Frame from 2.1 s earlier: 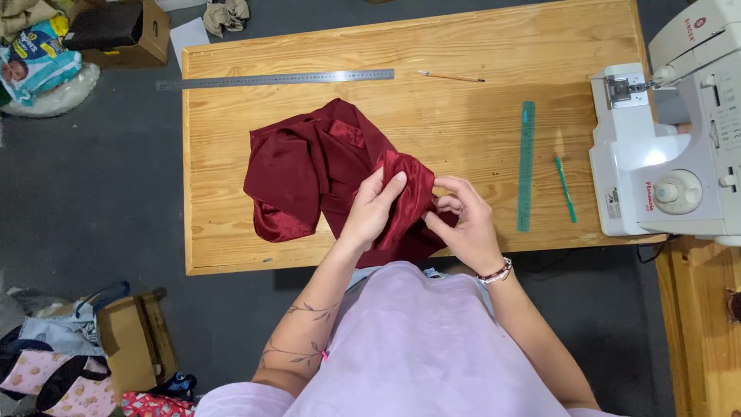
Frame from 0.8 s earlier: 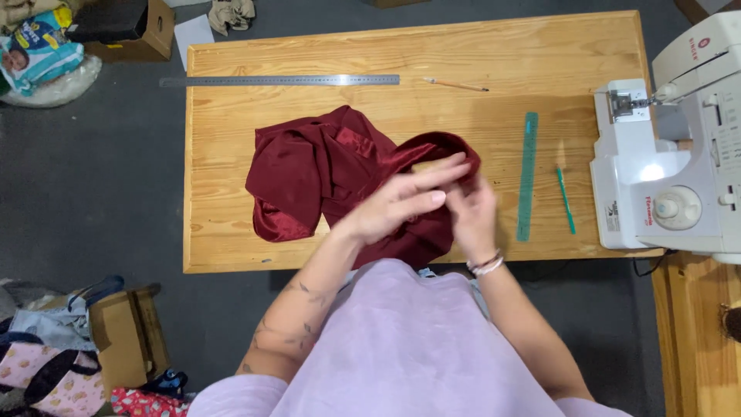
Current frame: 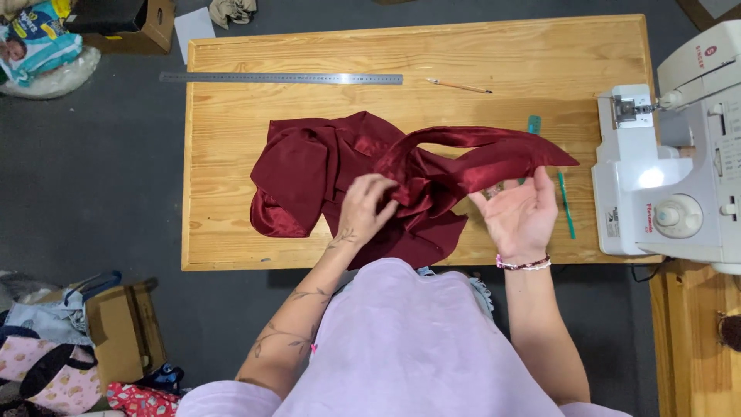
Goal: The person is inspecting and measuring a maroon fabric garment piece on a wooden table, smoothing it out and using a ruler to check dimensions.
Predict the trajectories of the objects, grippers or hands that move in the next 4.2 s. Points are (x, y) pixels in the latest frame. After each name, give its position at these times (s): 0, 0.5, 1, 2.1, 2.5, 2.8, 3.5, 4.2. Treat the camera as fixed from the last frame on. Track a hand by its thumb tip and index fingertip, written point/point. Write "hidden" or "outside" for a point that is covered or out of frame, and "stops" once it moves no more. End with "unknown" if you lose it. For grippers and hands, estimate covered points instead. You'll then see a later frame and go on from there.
maroon satin garment: (365, 168) (342, 173) (378, 196) (332, 184) (342, 186) stops
left hand: (393, 202)/(395, 183) (406, 183)/(405, 175) (377, 186)/(375, 171) (418, 187)/(423, 181) (439, 201)/(437, 165) (437, 194)/(438, 163) (430, 190)/(442, 171) (427, 180)/(431, 176)
right hand: (539, 164)/(525, 156) (484, 175)/(509, 155) (488, 188)/(495, 171) (451, 193)/(454, 178) (435, 194)/(441, 169) (439, 183)/(433, 172) (434, 186)/(437, 180) (438, 194)/(448, 178)

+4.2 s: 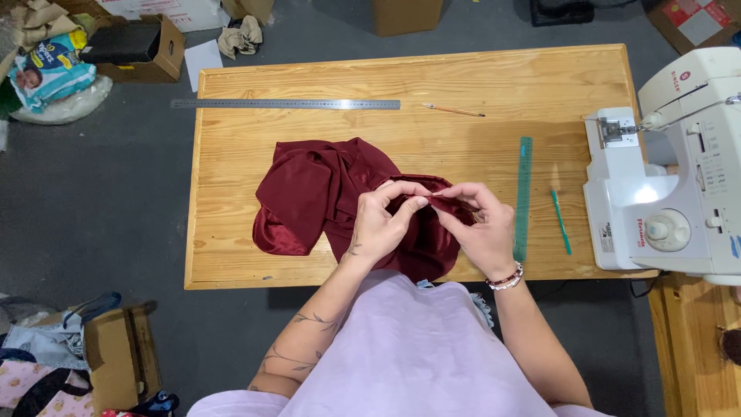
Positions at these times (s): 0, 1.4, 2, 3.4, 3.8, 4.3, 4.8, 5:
maroon satin garment: (345, 203) (345, 197) (369, 210) (347, 203) (350, 204) (355, 205) stops
left hand: (425, 196)/(429, 192) (421, 229)/(423, 201) (359, 211)/(362, 202) (434, 199)/(435, 190) (439, 196)/(439, 190) (442, 205)/(439, 204) (444, 210)/(443, 206) (442, 210)/(445, 209)
right hand: (436, 209)/(445, 193) (454, 192)/(446, 186) (471, 192)/(471, 187) (441, 203)/(440, 199) (442, 205)/(442, 205) (445, 206)/(447, 208) stops

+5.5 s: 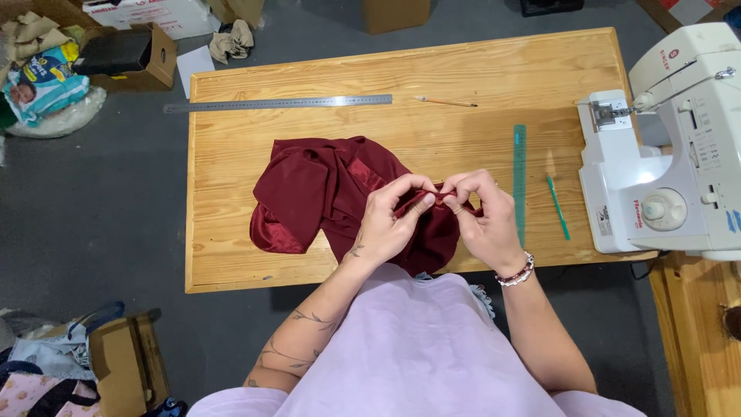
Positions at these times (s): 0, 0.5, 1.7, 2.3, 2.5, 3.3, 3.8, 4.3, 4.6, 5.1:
maroon satin garment: (353, 200) (349, 199) (344, 192) (348, 197) (348, 197) (342, 196) (337, 196) (345, 195) (335, 198) (339, 203)
left hand: (433, 196)/(436, 192) (436, 204)/(427, 178) (418, 226)/(424, 215) (423, 217)/(442, 203) (424, 216)/(439, 202) (417, 191)/(424, 179) (412, 191)/(419, 178) (322, 138)/(319, 125) (269, 140)/(273, 131) (253, 157)/(254, 150)
right hand: (446, 192)/(459, 203) (441, 190)/(459, 204) (446, 217)/(437, 196) (462, 201)/(446, 200) (461, 199)/(447, 199) (441, 200)/(456, 200) (420, 204)/(425, 193) (407, 246)/(415, 241) (417, 240)/(414, 233) (415, 232)/(416, 206)

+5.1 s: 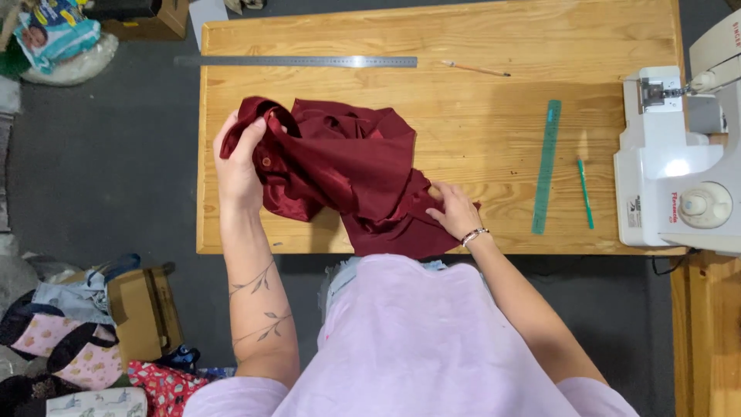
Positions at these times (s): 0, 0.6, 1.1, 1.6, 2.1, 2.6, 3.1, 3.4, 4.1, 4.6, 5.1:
maroon satin garment: (353, 176) (378, 161) (384, 177) (391, 177) (385, 168) (405, 170) (417, 152) (410, 146) (410, 161) (402, 166) (408, 152)
left hand: (267, 121)/(267, 114) (213, 146)/(191, 150) (276, 179)/(262, 174) (363, 194)/(353, 166) (442, 200)/(441, 186) (411, 105)/(412, 112) (380, 79)/(408, 83) (324, 70)/(330, 57) (400, 238)/(371, 191) (341, 182)/(331, 165) (370, 170)/(361, 148)
right hand: (429, 210)/(433, 183) (536, 185)/(542, 168) (462, 230)/(467, 212) (458, 223)/(465, 196) (484, 151)/(479, 148) (450, 162)/(463, 164) (442, 157)/(450, 151) (500, 138)/(501, 116) (401, 178)/(405, 180) (425, 136)/(431, 142) (396, 179)/(384, 160)

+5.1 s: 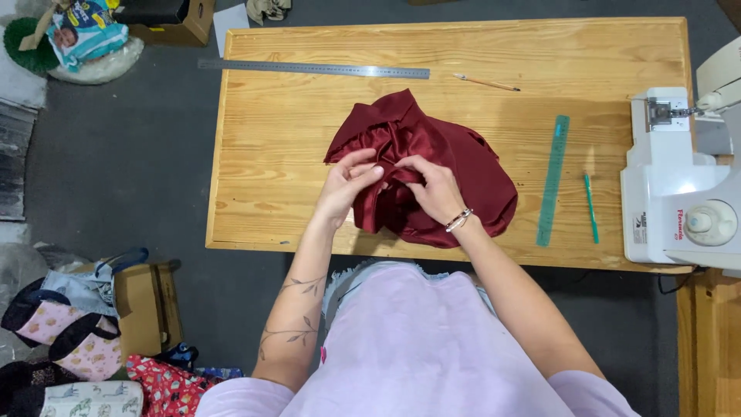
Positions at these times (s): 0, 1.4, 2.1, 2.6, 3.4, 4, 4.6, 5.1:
maroon satin garment: (419, 156) (416, 163) (417, 166) (421, 165) (417, 167) (417, 169) (415, 174) (412, 167)
left hand: (382, 173)/(373, 151) (406, 208)/(407, 196) (398, 211)/(405, 201) (363, 192)/(397, 175) (378, 177)/(379, 174) (352, 187)/(380, 193) (379, 171)/(390, 182) (359, 184)/(370, 172)
right hand: (406, 183)/(395, 163) (434, 134)/(432, 149) (461, 172)/(446, 170) (462, 155)/(445, 156) (420, 173)/(416, 154) (421, 188)/(420, 180) (436, 199)/(429, 210) (422, 189)/(406, 179)

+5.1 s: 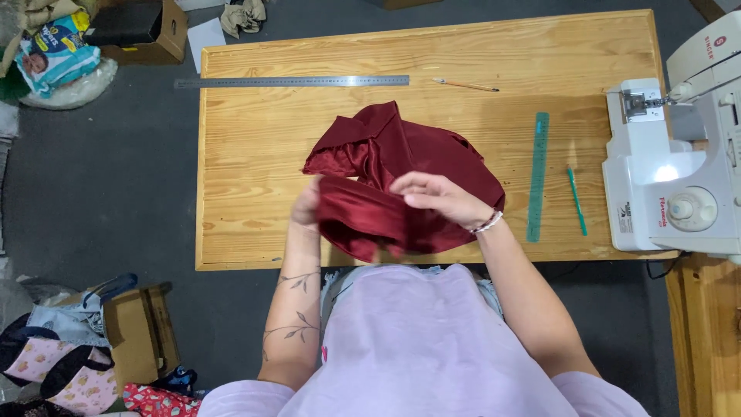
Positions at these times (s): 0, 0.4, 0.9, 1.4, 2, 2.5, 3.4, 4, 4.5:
maroon satin garment: (396, 174) (385, 181) (387, 179) (393, 186) (399, 187) (398, 183) (400, 192) (408, 189) (435, 182)
left hand: (345, 195)/(355, 183) (279, 176)/(267, 178) (370, 194)/(360, 168) (314, 230)/(309, 217) (345, 178)/(345, 166) (321, 167)/(320, 154) (297, 168)/(293, 164) (301, 153)/(295, 151) (364, 146)/(359, 138)
right hand: (408, 196)/(391, 187) (439, 190)/(440, 176) (460, 185)/(460, 180) (516, 200)/(533, 187) (437, 223)/(453, 224) (537, 148)/(538, 150) (452, 206)/(468, 196) (524, 150)/(520, 149) (608, 108)/(588, 104)

